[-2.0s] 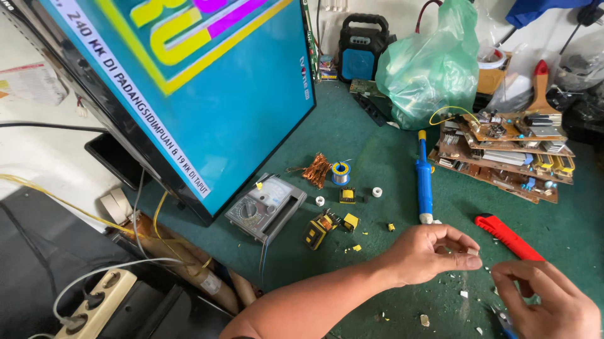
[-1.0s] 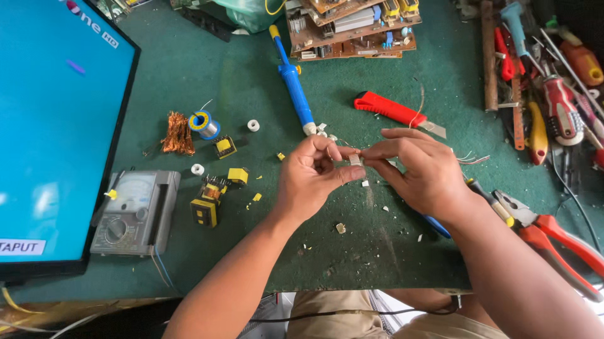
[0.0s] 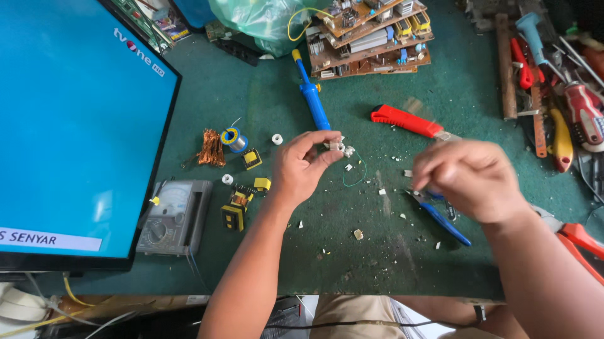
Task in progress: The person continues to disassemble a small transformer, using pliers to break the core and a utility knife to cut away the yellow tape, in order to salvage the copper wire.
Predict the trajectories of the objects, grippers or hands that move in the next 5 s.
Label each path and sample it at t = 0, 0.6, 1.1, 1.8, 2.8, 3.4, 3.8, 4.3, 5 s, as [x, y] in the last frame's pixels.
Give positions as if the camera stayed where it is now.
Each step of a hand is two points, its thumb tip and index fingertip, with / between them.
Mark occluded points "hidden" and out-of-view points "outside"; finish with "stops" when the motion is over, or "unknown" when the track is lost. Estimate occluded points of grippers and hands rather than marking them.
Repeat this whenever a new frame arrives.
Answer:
small white core wound with copper wire: [337, 147] [350, 150] [363, 162] [368, 169] [350, 184] [342, 157] [353, 170] [345, 150] [366, 162]
left hand: [340, 151]/[337, 136] [357, 161]/[355, 145] [366, 174]/[361, 155] [375, 177]/[360, 167] [354, 166]/[353, 165] [356, 164]/[350, 149] [352, 170]/[353, 164] [340, 143]/[350, 137] [365, 172]/[369, 146]
right hand: [439, 169]/[426, 167] [440, 138]/[450, 137] [386, 163]/[385, 164] [381, 169]/[382, 163] [350, 227]/[354, 224] [387, 199]/[381, 201] [487, 93]/[482, 90] [372, 171]/[377, 157] [389, 165]/[387, 165]

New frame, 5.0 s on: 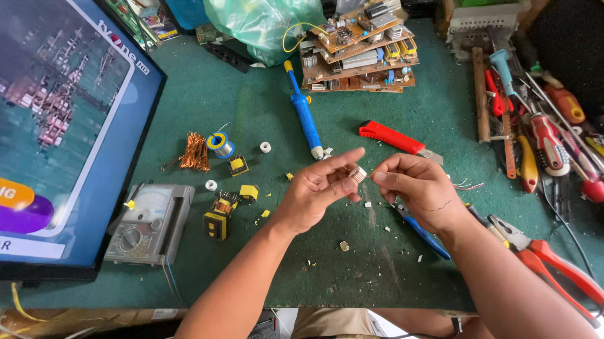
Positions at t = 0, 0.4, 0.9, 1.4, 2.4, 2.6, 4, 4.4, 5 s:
small white core wound with copper wire: [358, 174] [359, 177] [363, 179] [364, 177] [357, 187] [358, 195] [338, 144] [347, 153] [361, 167]
left hand: [356, 184]/[361, 159] [360, 187]/[360, 166] [365, 188]/[363, 168] [361, 191]/[361, 159] [362, 199]/[366, 168] [363, 211]/[367, 174] [340, 145]/[341, 142] [365, 171]/[367, 160] [356, 164]/[361, 159]
right hand: [378, 178]/[376, 178] [367, 190]/[364, 186] [373, 192]/[369, 186] [377, 180]/[376, 162] [389, 175]/[385, 179] [427, 145]/[427, 153] unknown

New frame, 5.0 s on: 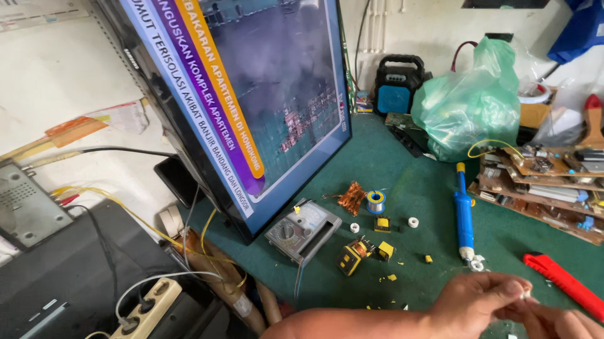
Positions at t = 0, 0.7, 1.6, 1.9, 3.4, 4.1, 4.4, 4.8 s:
small white core wound with copper wire: [524, 294] [517, 286] [520, 287] [525, 299] [516, 278] [520, 290] [509, 274] [518, 287]
left hand: [519, 286]/[526, 285] [519, 293]/[518, 277] [523, 295]/[516, 281] [530, 311]/[520, 282] [520, 288]/[519, 269] [525, 302]/[517, 280] [511, 282]/[503, 269] [519, 295]/[510, 282]
right hand: [526, 302]/[523, 301] [546, 314]/[540, 301] [551, 307]/[553, 302] [535, 320]/[551, 292] [540, 308]/[547, 304] [537, 314]/[536, 300] [543, 312]/[548, 306] [542, 311]/[545, 304]

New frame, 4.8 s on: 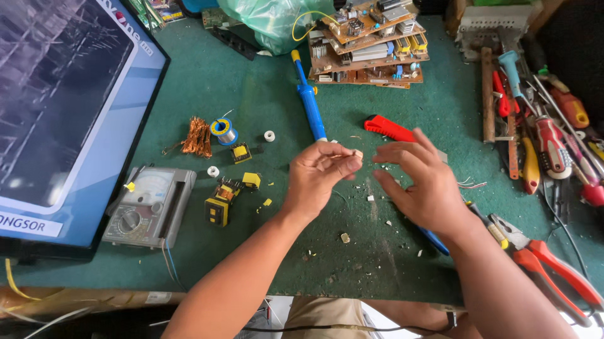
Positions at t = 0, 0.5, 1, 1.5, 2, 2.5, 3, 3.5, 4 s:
small white core wound with copper wire: [358, 154] [361, 174] [352, 156] [330, 132] [361, 156] [355, 149] [366, 159] [370, 164] [355, 161]
left hand: [360, 162]/[352, 152] [367, 179]/[365, 156] [354, 160]/[355, 149] [331, 138]/[329, 127] [363, 165]/[358, 146] [355, 157]/[349, 143] [367, 164]/[357, 157] [373, 172]/[362, 161] [362, 168]/[362, 152]
right hand: [377, 168]/[377, 161] [373, 185]/[373, 178] [445, 157]/[437, 155] [428, 141]/[441, 136] [381, 163]/[382, 158] [382, 163]/[378, 154] [371, 171]/[373, 164] [382, 173]/[386, 155] [388, 203]/[387, 201]

